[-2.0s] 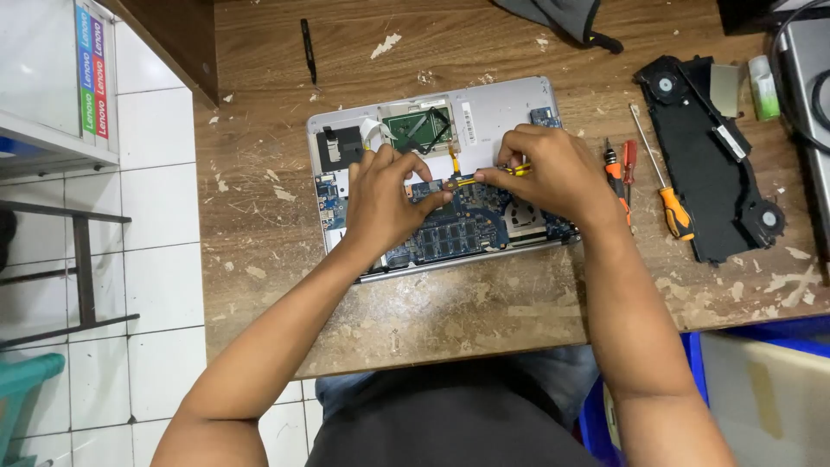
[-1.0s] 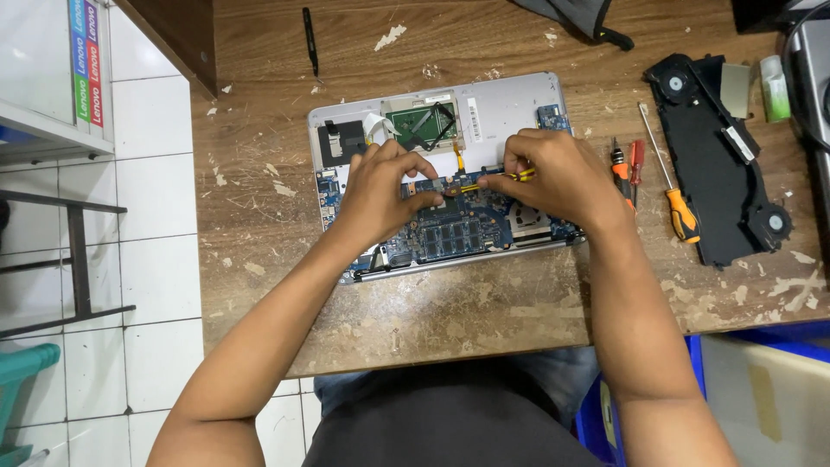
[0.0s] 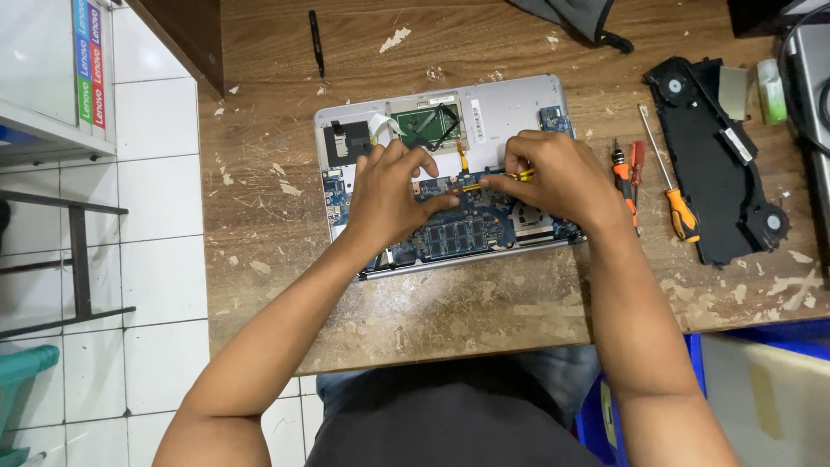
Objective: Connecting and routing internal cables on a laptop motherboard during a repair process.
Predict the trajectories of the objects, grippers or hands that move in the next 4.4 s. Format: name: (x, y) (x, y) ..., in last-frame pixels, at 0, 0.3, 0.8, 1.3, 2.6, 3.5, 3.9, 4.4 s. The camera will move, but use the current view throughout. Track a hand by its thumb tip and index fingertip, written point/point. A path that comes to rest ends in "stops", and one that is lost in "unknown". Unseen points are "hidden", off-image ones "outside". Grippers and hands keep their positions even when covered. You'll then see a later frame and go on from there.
left hand: (448, 207)/(430, 179) (445, 200)/(432, 183) (437, 193)/(430, 184) (435, 195)/(431, 182) (443, 201)/(431, 182) (444, 193)/(430, 185) (445, 205)/(428, 187) (444, 206)/(431, 177)

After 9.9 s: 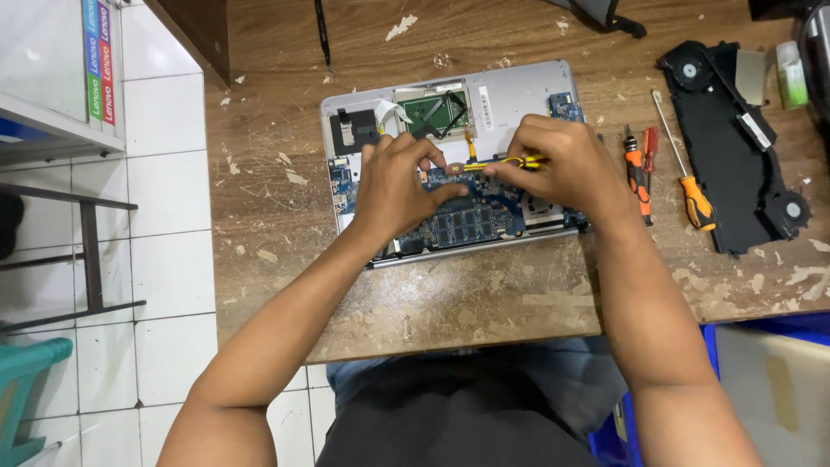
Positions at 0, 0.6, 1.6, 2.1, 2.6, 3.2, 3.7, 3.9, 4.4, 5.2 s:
small yellow-handled brush: (497, 163) (491, 184) (490, 189) (489, 191) (488, 190) (492, 181) (490, 182) (480, 180) (479, 187) (489, 186)
left hand: (459, 197)/(438, 173) (453, 193)/(439, 169) (446, 197)/(438, 169) (449, 190)/(436, 171) (449, 189)/(436, 172) (443, 181)/(437, 174) (442, 170)/(436, 174) (435, 163)/(436, 167) (430, 159)/(438, 164) (436, 166)/(439, 166)
right hand: (487, 168)/(515, 167) (477, 187)/(504, 184) (490, 197)/(508, 191) (486, 197)/(507, 189) (488, 195)/(508, 189) (493, 186)/(509, 183) (491, 185)/(507, 184) (483, 184)/(500, 181) (485, 190)/(500, 190) (491, 190)/(509, 188)

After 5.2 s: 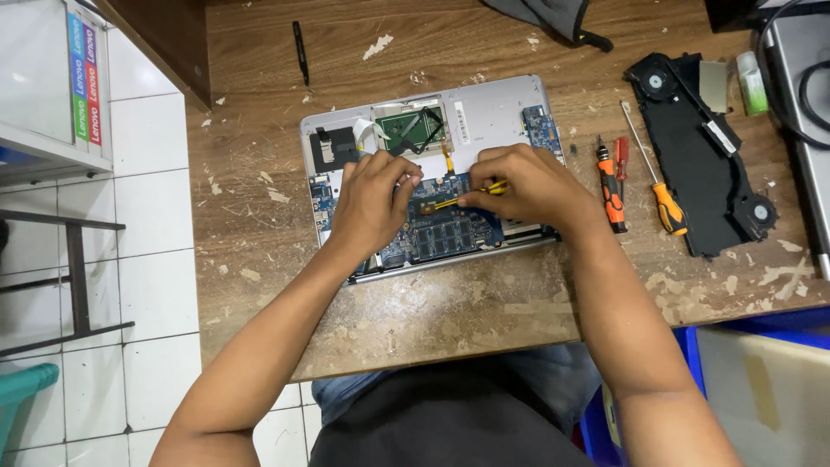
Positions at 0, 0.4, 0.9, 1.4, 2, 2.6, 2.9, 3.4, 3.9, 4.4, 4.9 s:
right hand: (467, 202)/(484, 200) (481, 197)/(498, 198) (467, 204)/(480, 199) (454, 199)/(471, 195) (460, 198)/(484, 194) (470, 193)/(490, 194) (458, 194)/(480, 196) (448, 196)/(473, 193) (452, 193)/(474, 189) (450, 189)/(473, 185) (461, 194)/(480, 187)

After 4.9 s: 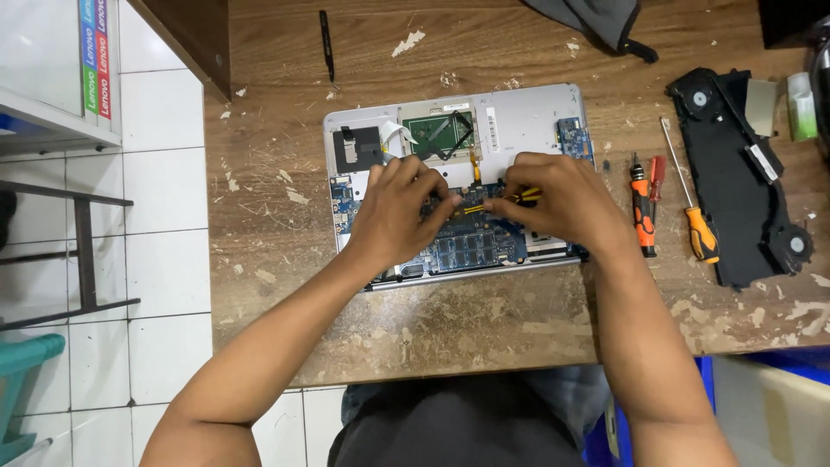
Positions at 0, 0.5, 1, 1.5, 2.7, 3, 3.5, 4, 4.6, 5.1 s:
small yellow-handled brush: (497, 204) (490, 204) (484, 205) (480, 203) (496, 208) (480, 211) (494, 207) (505, 199) (486, 200) (508, 198)
left hand: (455, 197)/(440, 201) (447, 204)/(437, 204) (446, 205)/(439, 205) (450, 205)/(438, 205) (443, 198)/(438, 202) (437, 194)/(439, 200) (442, 194)/(439, 201) (447, 195)/(440, 202) stops
right hand: (489, 210)/(508, 203) (483, 208)/(506, 204) (478, 207)/(500, 205) (469, 202)/(493, 199) (490, 211)/(514, 207) (472, 212)/(498, 210) (488, 213)/(511, 208) (500, 202)/(521, 203) (479, 204)/(500, 203) (507, 205)/(530, 208)

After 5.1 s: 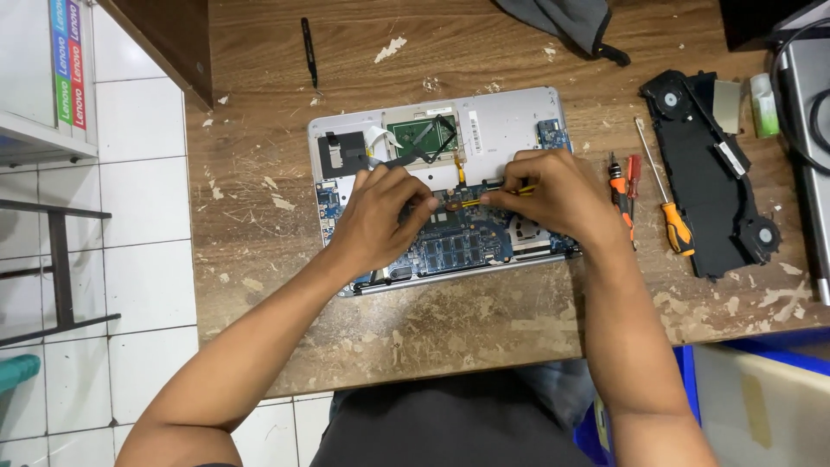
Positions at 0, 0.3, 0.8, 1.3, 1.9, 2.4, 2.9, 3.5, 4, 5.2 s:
small yellow-handled brush: (493, 198) (493, 202) (493, 205) (480, 211) (469, 203) (473, 204) (480, 214) (465, 209) (462, 218) (465, 219)
right hand: (492, 205)/(514, 207) (488, 204)/(511, 207) (489, 213)/(506, 212) (476, 218)/(498, 214) (463, 208)/(484, 206) (468, 208)/(489, 205) (478, 217)/(498, 216) (460, 215)/(481, 215) (458, 221)/(477, 220) (459, 224)/(478, 220)

